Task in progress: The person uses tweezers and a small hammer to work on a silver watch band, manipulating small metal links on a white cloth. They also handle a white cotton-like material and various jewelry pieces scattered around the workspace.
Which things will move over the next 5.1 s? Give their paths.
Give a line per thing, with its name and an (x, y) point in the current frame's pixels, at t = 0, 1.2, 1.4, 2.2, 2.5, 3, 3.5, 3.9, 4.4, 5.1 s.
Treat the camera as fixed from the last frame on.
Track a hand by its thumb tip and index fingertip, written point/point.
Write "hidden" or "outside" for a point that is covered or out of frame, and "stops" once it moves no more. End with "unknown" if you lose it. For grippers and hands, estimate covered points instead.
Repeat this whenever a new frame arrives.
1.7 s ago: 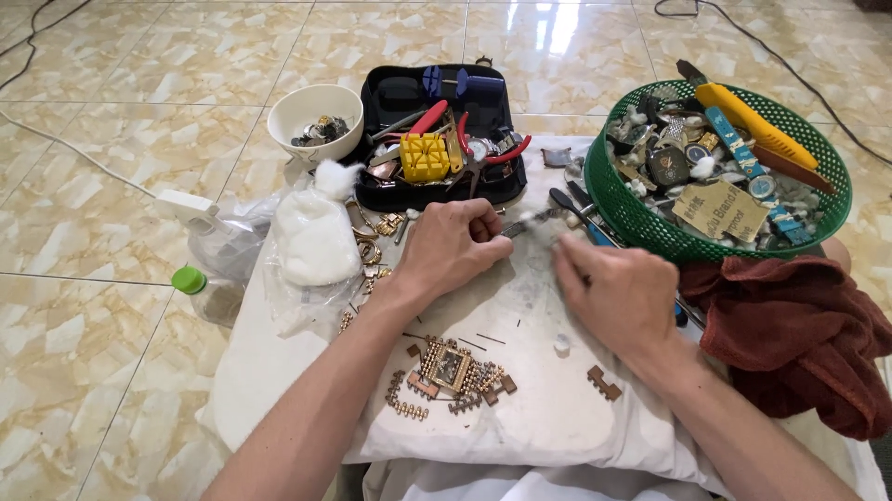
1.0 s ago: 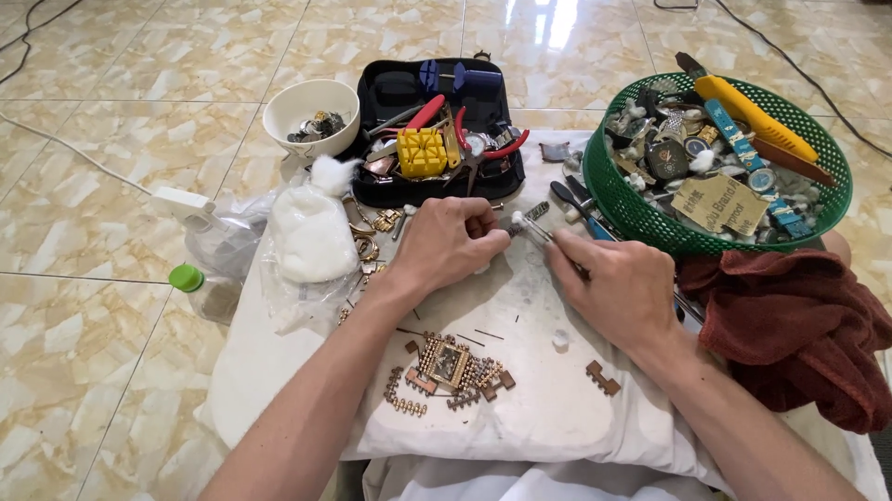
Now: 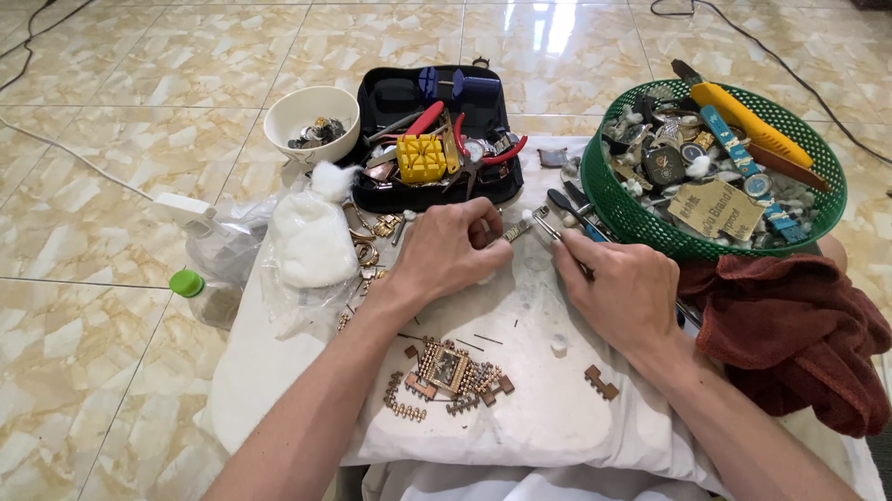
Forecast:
silver watch band: (513, 232) (502, 257) (507, 255) (492, 219) (483, 217) (509, 221) (518, 232) stops
metal tweezers: (560, 241) (564, 240) (567, 233) (574, 222) (552, 246) (576, 224) (552, 249) (565, 241) (540, 253) (551, 245)
small cotton wad: (527, 214) (527, 214) (527, 214) (527, 214) (527, 214) (522, 224) (517, 233) (538, 221) (508, 232) (523, 223)
left hand: (502, 250)/(493, 240) (491, 269)/(505, 261) (505, 266)/(499, 255) (505, 226)/(492, 219) (493, 227)/(475, 220) (501, 234)/(491, 229) (509, 243)/(498, 242) (501, 257)/(485, 245) (504, 251)/(481, 246) (507, 251)/(499, 227)
right hand: (563, 246)/(558, 234) (568, 242)/(564, 226) (575, 239)/(571, 224) (580, 227)/(575, 214) (556, 252)/(555, 243) (577, 232)/(573, 220) (554, 249)/(549, 241) (569, 247)/(564, 239) (547, 262)/(544, 253) (556, 250)/(550, 243)

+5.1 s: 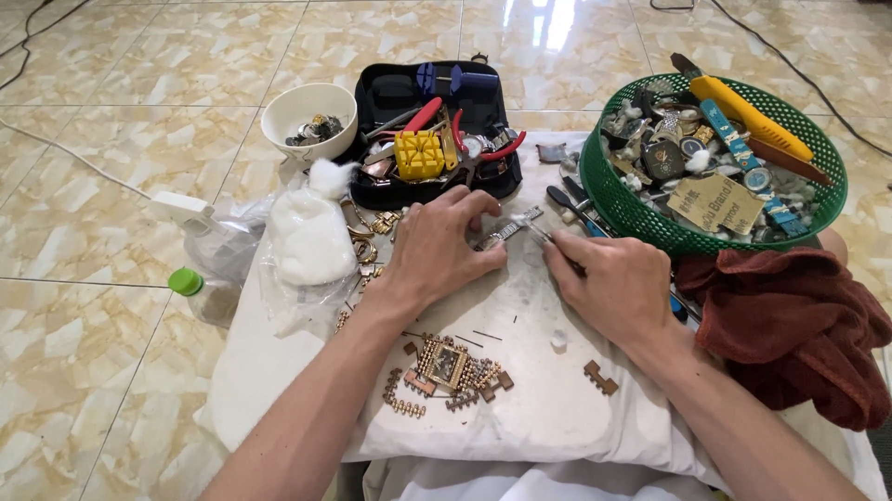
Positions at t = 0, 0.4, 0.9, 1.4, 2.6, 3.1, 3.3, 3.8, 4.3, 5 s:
small cotton wad: (520, 218) (515, 226) (512, 228) (512, 227) (509, 229) (505, 230) (524, 218) (511, 225) (510, 225) (528, 214)
left hand: (505, 246)/(497, 223) (505, 248)/(508, 228) (504, 246)/(508, 224) (502, 246)/(513, 226) (507, 249)/(488, 234) (503, 244)/(484, 238) (505, 244)/(488, 234) (501, 246)/(508, 226) (501, 246)/(507, 226) (506, 248)/(490, 236)
right hand: (554, 245)/(548, 239) (558, 250)/(556, 241) (549, 249)/(548, 240) (550, 250)/(548, 243) (544, 256)/(540, 248) (543, 258)/(541, 258) (555, 247)/(555, 251) (546, 249)/(546, 240) (544, 251)/(544, 243) (556, 241)/(554, 235)

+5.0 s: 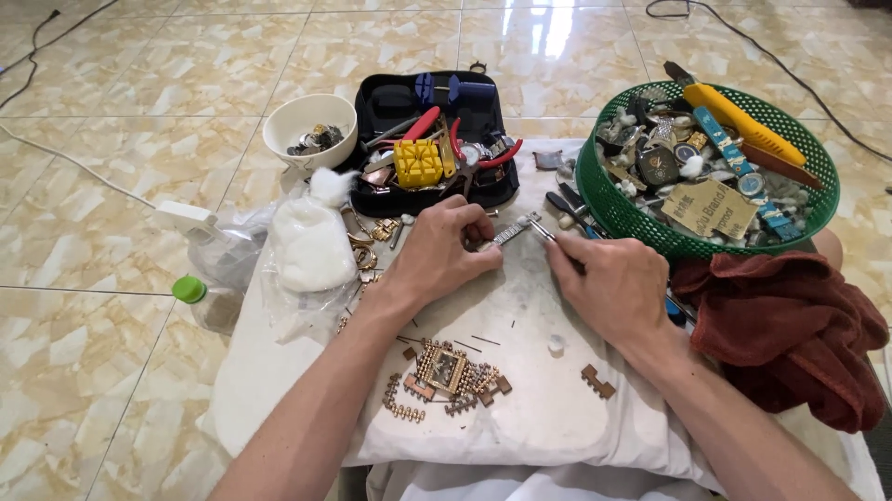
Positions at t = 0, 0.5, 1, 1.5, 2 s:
metal tweezers: (553, 241) (535, 255) (547, 249) (565, 224) (551, 245)
small cotton wad: (525, 220) (503, 237) (509, 231) (516, 226) (523, 221)
right hand: (553, 246)/(552, 240) (538, 263)/(538, 258) (549, 259)/(545, 251) (564, 242)/(560, 230) (555, 245)/(566, 257)

